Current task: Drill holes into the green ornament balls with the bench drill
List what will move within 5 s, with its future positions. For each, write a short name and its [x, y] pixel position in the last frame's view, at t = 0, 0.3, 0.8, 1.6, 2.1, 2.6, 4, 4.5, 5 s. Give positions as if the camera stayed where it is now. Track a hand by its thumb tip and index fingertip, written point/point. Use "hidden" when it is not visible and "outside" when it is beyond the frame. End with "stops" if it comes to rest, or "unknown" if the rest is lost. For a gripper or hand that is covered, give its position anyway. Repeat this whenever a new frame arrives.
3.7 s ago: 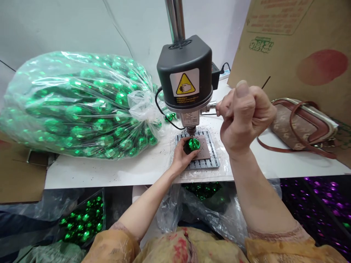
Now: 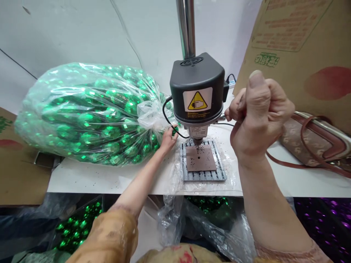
green ornament ball: hidden [180, 152] [195, 150] [201, 155] [201, 155] [200, 155] hidden hidden hidden
open clear plastic collection bag: [206, 221] [206, 221] [206, 221] [206, 221] [206, 221] [206, 221] [199, 217] [199, 230] [200, 224]
metal bench drill lever: [228, 115] [229, 116] [231, 118] [230, 119] [229, 125] [228, 126] [234, 123] [236, 118] [240, 125]
right hand: [256, 74]/[243, 111] [259, 74]/[244, 110] [261, 78]/[247, 110] [261, 83]/[247, 116] [253, 114]/[250, 142] [245, 128]/[249, 149] [282, 94]/[248, 111] [252, 78]/[236, 109] [285, 92]/[246, 112]

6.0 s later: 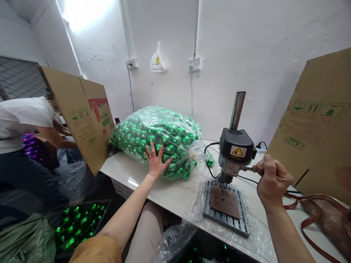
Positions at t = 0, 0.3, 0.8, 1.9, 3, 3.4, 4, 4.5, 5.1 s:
green ornament ball: hidden hidden hidden hidden hidden hidden hidden [198, 173] [210, 185]
left hand: [171, 157]/[162, 145] [173, 146]/[169, 136] [168, 149]/[166, 141] [193, 162]/[195, 164] [215, 165]/[217, 165] [203, 173]/[204, 174] [193, 183]/[196, 183] [202, 180]/[202, 173] [208, 178]/[210, 182]
right hand: [265, 156]/[263, 173] [266, 157]/[265, 174] [266, 158]/[266, 174] [268, 158]/[265, 174] [269, 160]/[267, 176] stops

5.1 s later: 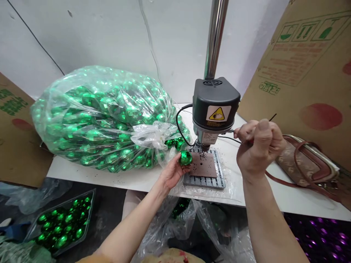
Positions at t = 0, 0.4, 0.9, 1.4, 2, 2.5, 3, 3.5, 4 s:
green ornament ball: [185, 159] [192, 155] [198, 156] [200, 159] [203, 160] stops
left hand: [182, 153]/[185, 155] [194, 156]/[188, 150] [201, 160]/[197, 151] [204, 163]/[199, 153] [207, 166]/[201, 155] stops
right hand: [263, 122]/[251, 143] [264, 122]/[251, 142] [264, 116]/[252, 138] [263, 103]/[254, 129] [262, 122]/[252, 148] [250, 137]/[254, 156] [246, 144]/[250, 160] [257, 107]/[256, 134] [247, 145]/[249, 161]

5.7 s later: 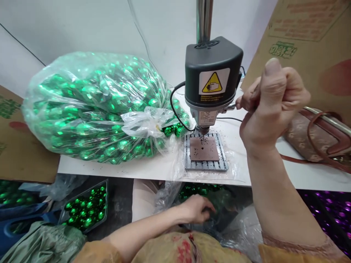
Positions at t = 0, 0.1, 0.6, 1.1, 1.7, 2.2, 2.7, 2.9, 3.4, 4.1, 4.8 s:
green ornament ball: [178, 131] [178, 131] [176, 129] [198, 142] [207, 144] [207, 143] [207, 142] [207, 142] [207, 141] [218, 188] hidden
metal bench drill lever: [237, 105] [238, 104] [239, 103] [241, 103] [241, 103] [240, 106] [239, 110] [238, 111] [238, 114] [239, 103] [238, 104]
left hand: [208, 208]/[213, 205] [194, 178]/[200, 180] [179, 132]/[178, 126] [200, 146]/[192, 138] [208, 149]/[201, 138] [209, 148]/[201, 138] [209, 148]/[201, 139] [210, 148]/[201, 138] [209, 148]/[201, 138] [220, 206]/[224, 192] [179, 131]/[178, 127]
right hand: [275, 62]/[260, 99] [276, 62]/[262, 99] [275, 63]/[259, 99] [279, 62]/[259, 98] [277, 65]/[260, 101] [272, 79]/[258, 114] [259, 101]/[262, 129] [256, 108]/[259, 133] [252, 116]/[255, 139] [271, 59]/[258, 98] [274, 63]/[259, 99]

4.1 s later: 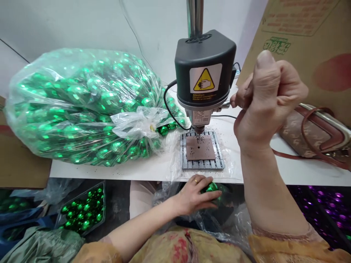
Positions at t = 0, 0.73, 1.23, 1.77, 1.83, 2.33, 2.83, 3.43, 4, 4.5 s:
green ornament ball: [164, 131] [165, 128] [192, 141] [200, 143] [200, 143] [201, 143] [201, 143] [200, 143] [214, 192] hidden
metal bench drill lever: [233, 102] [232, 103] [233, 103] [234, 103] [235, 104] [233, 109] [233, 112] [235, 103] stops
left hand: [216, 206]/[220, 192] [175, 130]/[173, 126] [194, 141]/[188, 136] [204, 149]/[196, 137] [204, 148]/[197, 137] [204, 149]/[197, 138] [204, 149]/[196, 138] [204, 147]/[195, 137] [218, 210]/[223, 196] [174, 128]/[175, 122]
right hand: [265, 55]/[252, 97] [269, 59]/[253, 98] [269, 61]/[252, 99] [269, 64]/[253, 102] [268, 68]/[253, 105] [255, 103]/[253, 130] [247, 116]/[249, 137] [261, 58]/[252, 103] [265, 54]/[253, 96] [267, 56]/[254, 96]

